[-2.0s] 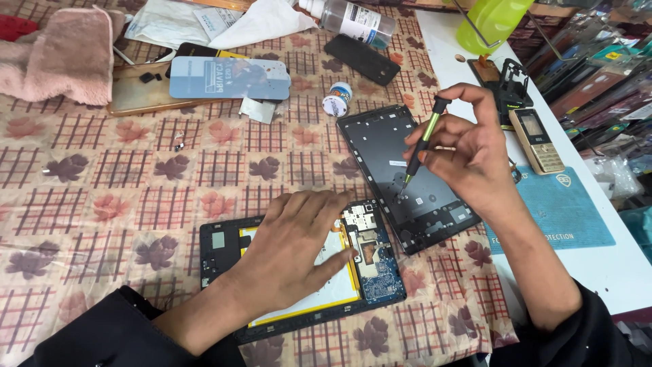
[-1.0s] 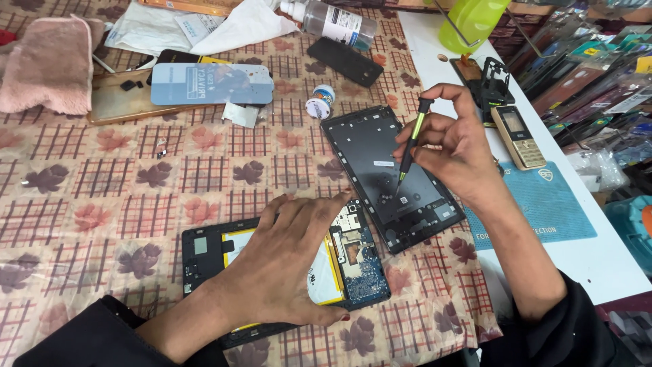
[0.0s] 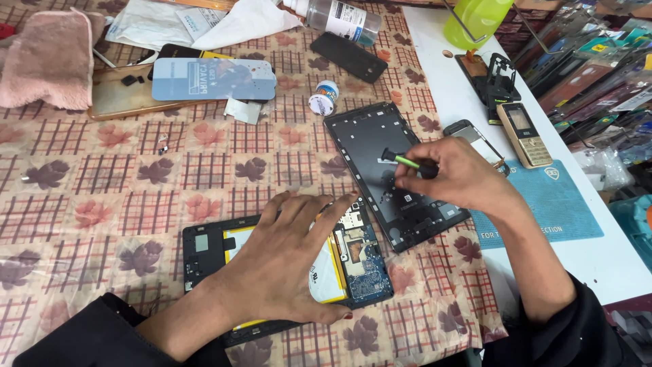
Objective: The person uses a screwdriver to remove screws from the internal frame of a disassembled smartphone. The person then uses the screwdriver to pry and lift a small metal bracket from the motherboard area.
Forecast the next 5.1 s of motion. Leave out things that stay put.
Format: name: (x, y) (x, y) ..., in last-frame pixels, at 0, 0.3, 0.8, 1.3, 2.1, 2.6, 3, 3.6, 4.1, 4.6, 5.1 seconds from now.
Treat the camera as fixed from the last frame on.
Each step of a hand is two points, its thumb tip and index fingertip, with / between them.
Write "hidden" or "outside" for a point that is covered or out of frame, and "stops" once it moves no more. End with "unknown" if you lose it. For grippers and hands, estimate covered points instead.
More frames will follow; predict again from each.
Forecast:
green and black screwdriver: (416, 165) (404, 177) (399, 177) (372, 220) (377, 207) (388, 177) (383, 181) stops
right hand: (407, 186)/(406, 179) (398, 191)/(399, 179) (396, 190)/(393, 174) (370, 235)/(364, 221) (374, 221)/(362, 210) (389, 175)/(398, 124) (384, 181)/(388, 132) (381, 184)/(385, 136) (385, 182)/(389, 135) (386, 188)/(388, 138) (388, 185)/(393, 136)

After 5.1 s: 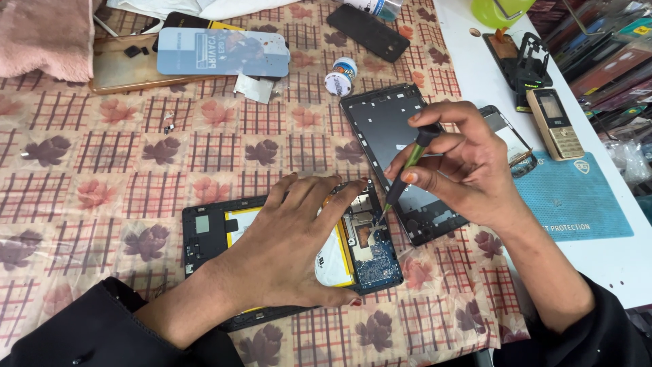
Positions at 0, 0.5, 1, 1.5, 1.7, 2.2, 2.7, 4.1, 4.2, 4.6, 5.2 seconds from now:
green and black screwdriver: (406, 171) (407, 172) (405, 173) (403, 184) (399, 201) (399, 204) (395, 192) (399, 192) (400, 203) (403, 192) (422, 140)
opened phone with exposed battery and motherboard: (291, 255) (291, 255) (291, 255) (290, 255) (289, 255) (289, 254) (290, 254) (289, 255) (289, 254) (287, 253) (277, 244)
right hand: (407, 173)/(418, 120) (408, 175)/(417, 122) (405, 178)/(413, 125) (404, 186)/(412, 139) (400, 214)/(405, 175) (396, 221)/(406, 181) (405, 207)/(421, 163) (390, 214)/(425, 163) (414, 207)/(423, 180) (390, 214)/(429, 158) (424, 151)/(467, 91)

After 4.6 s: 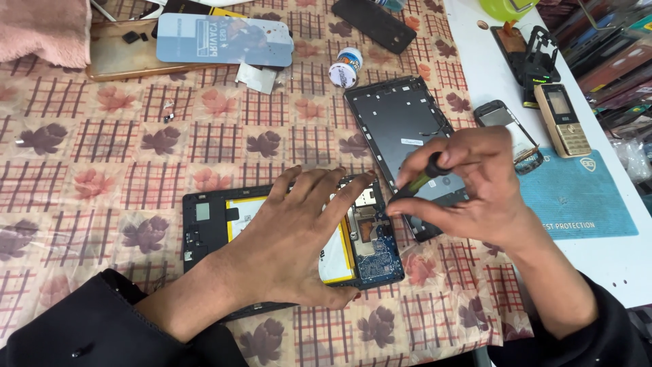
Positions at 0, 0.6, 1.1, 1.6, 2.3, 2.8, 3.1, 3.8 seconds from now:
green and black screwdriver: (413, 187) (432, 134) (441, 126) (448, 124) (429, 160) (414, 176) (376, 201) (387, 189)
opened phone with exposed battery and motherboard: (292, 247) (283, 237) stops
left hand: (352, 295)/(357, 177) (343, 281)/(345, 165) (342, 274)/(345, 161) (341, 275)/(345, 163) (343, 275)/(349, 162) (344, 277)/(350, 162) (345, 277)/(350, 161) (346, 274)/(346, 158)
right hand: (398, 209)/(441, 153) (434, 146)/(481, 84) (440, 144)/(470, 87) (447, 139)/(474, 81) (419, 180)/(413, 167) (402, 195)/(404, 192) (376, 219)/(369, 198) (403, 194)/(375, 157)

